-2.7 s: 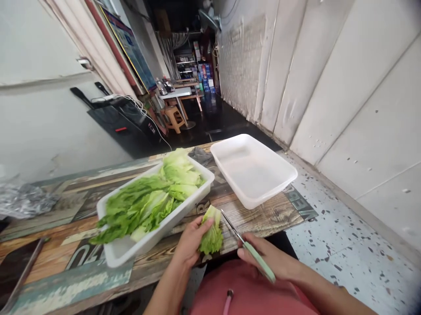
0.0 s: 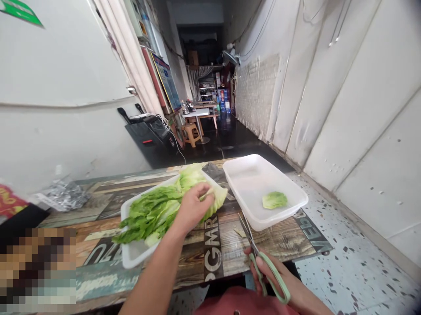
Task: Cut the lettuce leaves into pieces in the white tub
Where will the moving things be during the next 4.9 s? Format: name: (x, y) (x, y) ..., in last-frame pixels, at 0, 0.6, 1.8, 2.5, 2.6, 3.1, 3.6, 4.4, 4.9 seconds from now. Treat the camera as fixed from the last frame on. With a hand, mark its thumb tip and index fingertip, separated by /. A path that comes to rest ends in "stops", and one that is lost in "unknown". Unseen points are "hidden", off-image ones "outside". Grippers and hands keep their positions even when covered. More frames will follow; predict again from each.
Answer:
green-handled scissors: (259, 257) (256, 268) (256, 260) (255, 258) (255, 258) (257, 254) (255, 260) stops
small pale lettuce leaf: (216, 197) (225, 234) (230, 193) (242, 179) stops
short pale lettuce leaf: hidden hidden hidden hidden hidden (219, 218) (224, 233) (223, 246) (253, 192)
left hand: (214, 194)/(212, 196) (232, 229)/(230, 231) (232, 196)/(230, 184) (186, 182)/(191, 181) (190, 177)/(192, 178) (227, 200)/(226, 206) (235, 219)/(230, 219) (238, 235)/(231, 236) (240, 188)/(238, 170)
right hand: (254, 256)/(245, 257) (244, 273)/(241, 265) (248, 261)/(246, 265) (249, 257)/(245, 263) (250, 257)/(246, 263) (252, 253)/(245, 254) (248, 258)/(247, 268) (245, 260)/(247, 268) (249, 258)/(245, 259)

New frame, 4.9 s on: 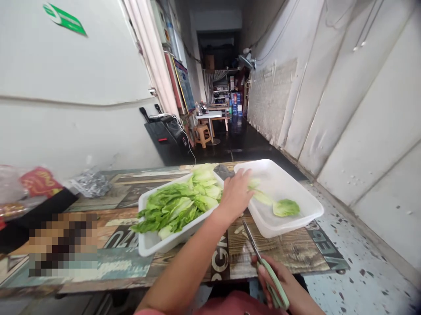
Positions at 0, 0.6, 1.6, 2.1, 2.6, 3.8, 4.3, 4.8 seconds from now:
rounded pale lettuce leaf: hidden (206, 171) (232, 231) (230, 237) (228, 242) (272, 198) stops
long lettuce leaf: hidden hidden hidden hidden hidden hidden (194, 197) (227, 230)
left hand: (250, 192)/(250, 173) (200, 180)/(206, 175) (248, 224)/(239, 216) unknown
right hand: (257, 263)/(251, 264) (259, 263)/(251, 263) (266, 268)/(251, 261) (258, 272)/(255, 274) (260, 273)/(253, 276) (250, 262)/(246, 268) (256, 260)/(245, 258) (265, 272)/(249, 261)

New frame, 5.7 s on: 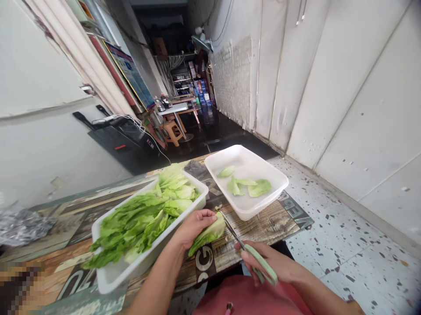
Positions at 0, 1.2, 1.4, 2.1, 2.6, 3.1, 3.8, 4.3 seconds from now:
long lettuce leaf: (209, 234) (214, 201) (237, 170) (247, 177) stops
narrow green lettuce leaf: hidden hidden hidden (147, 212) (206, 219) (212, 223) (210, 226) (201, 221)
left hand: (222, 218)/(216, 220) (212, 179)/(209, 179) (221, 167)/(218, 159) (144, 210)/(147, 214) (205, 215)/(204, 212) (213, 218)/(212, 219) (222, 226)/(215, 227) (209, 226)/(209, 229)
right hand: (238, 253)/(245, 262) (242, 249)/(237, 250) (248, 243)/(241, 247) (237, 244)/(233, 247) (235, 257)/(229, 252) (232, 254)/(228, 249) (237, 252)/(233, 254) (241, 237)/(234, 243)

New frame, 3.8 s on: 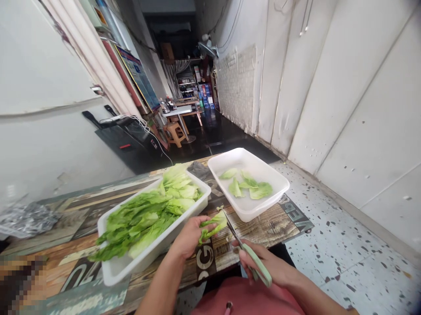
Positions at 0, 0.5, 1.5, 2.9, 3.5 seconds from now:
narrow green lettuce leaf: (213, 225) (204, 219) (217, 214) stops
large ruffled lettuce leaf: hidden hidden hidden (158, 200) (199, 207)
left hand: (224, 225)/(216, 226) (211, 225)/(211, 229) (135, 213)/(135, 203) (153, 210)/(153, 196) (177, 224)/(189, 209)
right hand: (238, 251)/(233, 254) (242, 237)/(235, 244) (243, 239)/(241, 252) (238, 250)/(231, 256) (232, 251)/(224, 248)

